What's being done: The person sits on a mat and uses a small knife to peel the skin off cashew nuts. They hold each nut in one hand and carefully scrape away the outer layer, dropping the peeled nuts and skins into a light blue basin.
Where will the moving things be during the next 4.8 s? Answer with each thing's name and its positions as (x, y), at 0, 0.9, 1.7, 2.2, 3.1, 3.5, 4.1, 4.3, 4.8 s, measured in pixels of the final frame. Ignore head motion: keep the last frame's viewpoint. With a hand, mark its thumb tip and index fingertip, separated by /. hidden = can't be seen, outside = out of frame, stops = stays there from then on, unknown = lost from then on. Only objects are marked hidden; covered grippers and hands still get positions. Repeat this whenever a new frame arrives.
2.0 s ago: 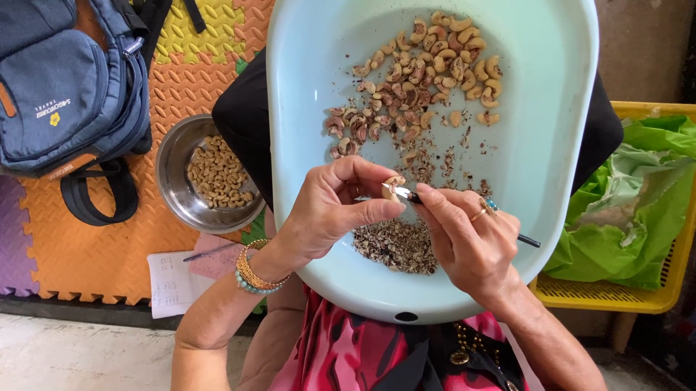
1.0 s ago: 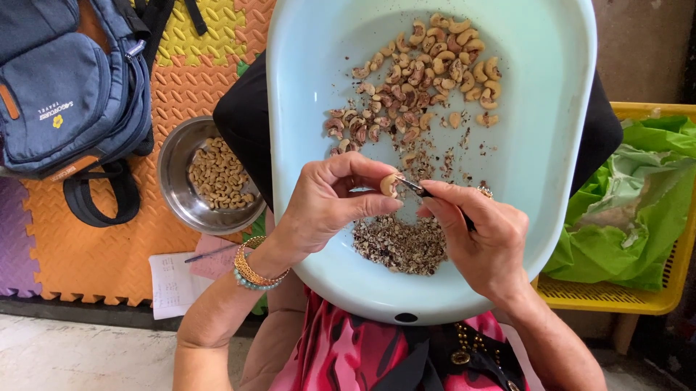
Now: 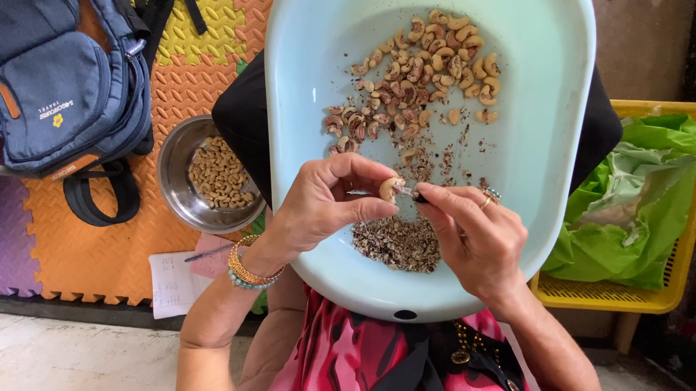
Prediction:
left hand: (394, 214)/(391, 177) (400, 217)/(393, 184) (392, 211)/(391, 176) (395, 213)/(394, 180) (394, 212)/(390, 178) (392, 214)/(392, 183) (388, 212)/(395, 185) (386, 202)/(392, 173) (391, 198)/(396, 170)
right hand: (434, 200)/(423, 186) (445, 198)/(436, 184) (431, 212)/(422, 201) (431, 205)/(423, 195) (436, 202)/(428, 191) (429, 206)/(422, 195) (432, 209)/(419, 200) (439, 197)/(420, 186) (432, 196)/(418, 186)

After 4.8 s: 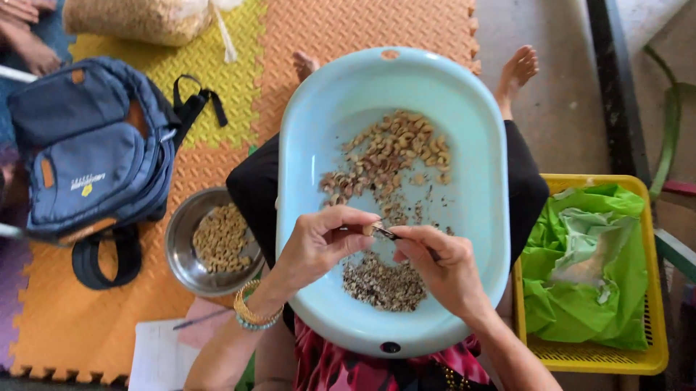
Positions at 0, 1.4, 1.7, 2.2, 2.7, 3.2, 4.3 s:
left hand: (371, 240)/(374, 220) (375, 244)/(377, 219) (374, 240)/(376, 217) (370, 236)/(377, 215) (374, 241)/(376, 218) (381, 249)/(379, 226) (372, 253)/(373, 229)

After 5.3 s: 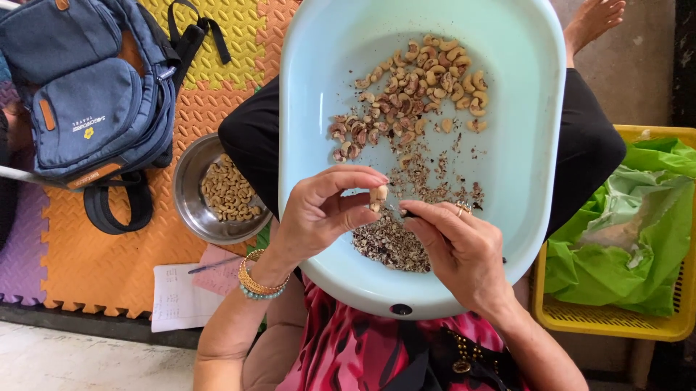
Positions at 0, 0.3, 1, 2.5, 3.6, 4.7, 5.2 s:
left hand: (377, 216)/(379, 181) (380, 217)/(380, 187) (368, 214)/(370, 182) (371, 210)/(372, 178) (374, 227)/(372, 188) (365, 216)/(370, 193) (368, 215)/(371, 194)

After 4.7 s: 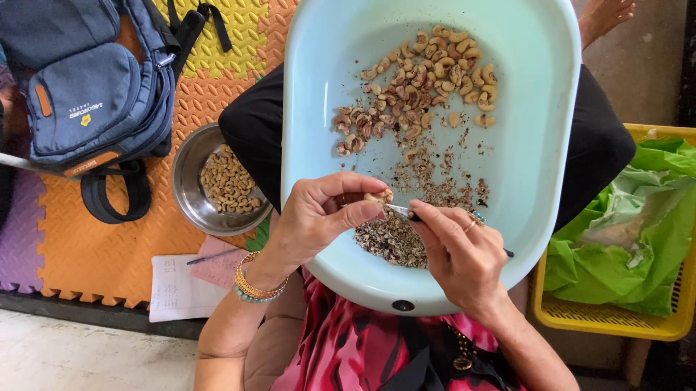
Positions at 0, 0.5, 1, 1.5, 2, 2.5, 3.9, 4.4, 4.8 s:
cashew nut: (380, 198) (381, 197) (384, 198) (382, 205) (383, 198) (380, 201) (371, 203) (371, 211) (370, 214)
left hand: (374, 211)/(379, 188) (377, 210)/(380, 189) (375, 209)/(380, 189) (377, 215)/(384, 193) (373, 209)/(380, 190) (370, 215)/(378, 195) (373, 218)/(361, 193) (368, 225)/(353, 197) (370, 227)/(362, 208)

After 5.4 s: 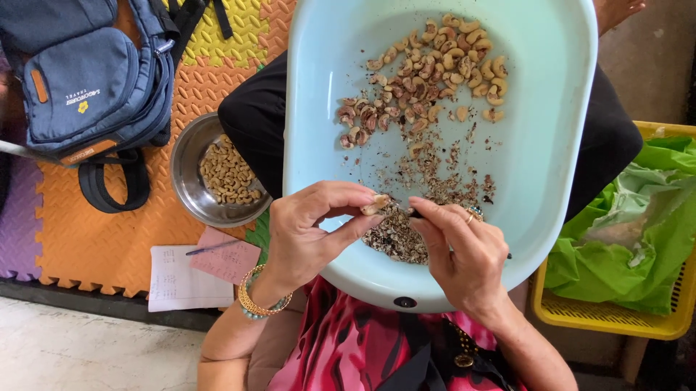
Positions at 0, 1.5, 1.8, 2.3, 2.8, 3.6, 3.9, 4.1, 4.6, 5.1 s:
left hand: (376, 216)/(369, 201) (377, 219)/(363, 204) (378, 219)/(364, 205) (372, 212)/(367, 199) (367, 208)/(364, 187) (372, 207)/(366, 188) stops
right hand: (424, 214)/(414, 202) (406, 218)/(403, 207) (408, 217)/(405, 206) (420, 213)/(408, 204) (418, 219)/(408, 207) (418, 216)/(409, 203) stops

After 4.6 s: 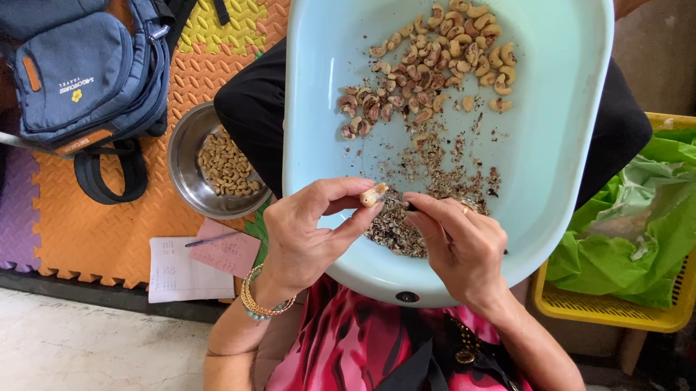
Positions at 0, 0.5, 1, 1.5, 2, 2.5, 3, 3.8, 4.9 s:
left hand: (375, 205)/(367, 187) (377, 205)/(369, 189) (376, 201)/(371, 190) (378, 201)/(371, 184) (374, 195)/(365, 181) (369, 194)/(370, 179) (369, 209)/(369, 188) (379, 205)/(385, 191) (377, 210)/(379, 194)

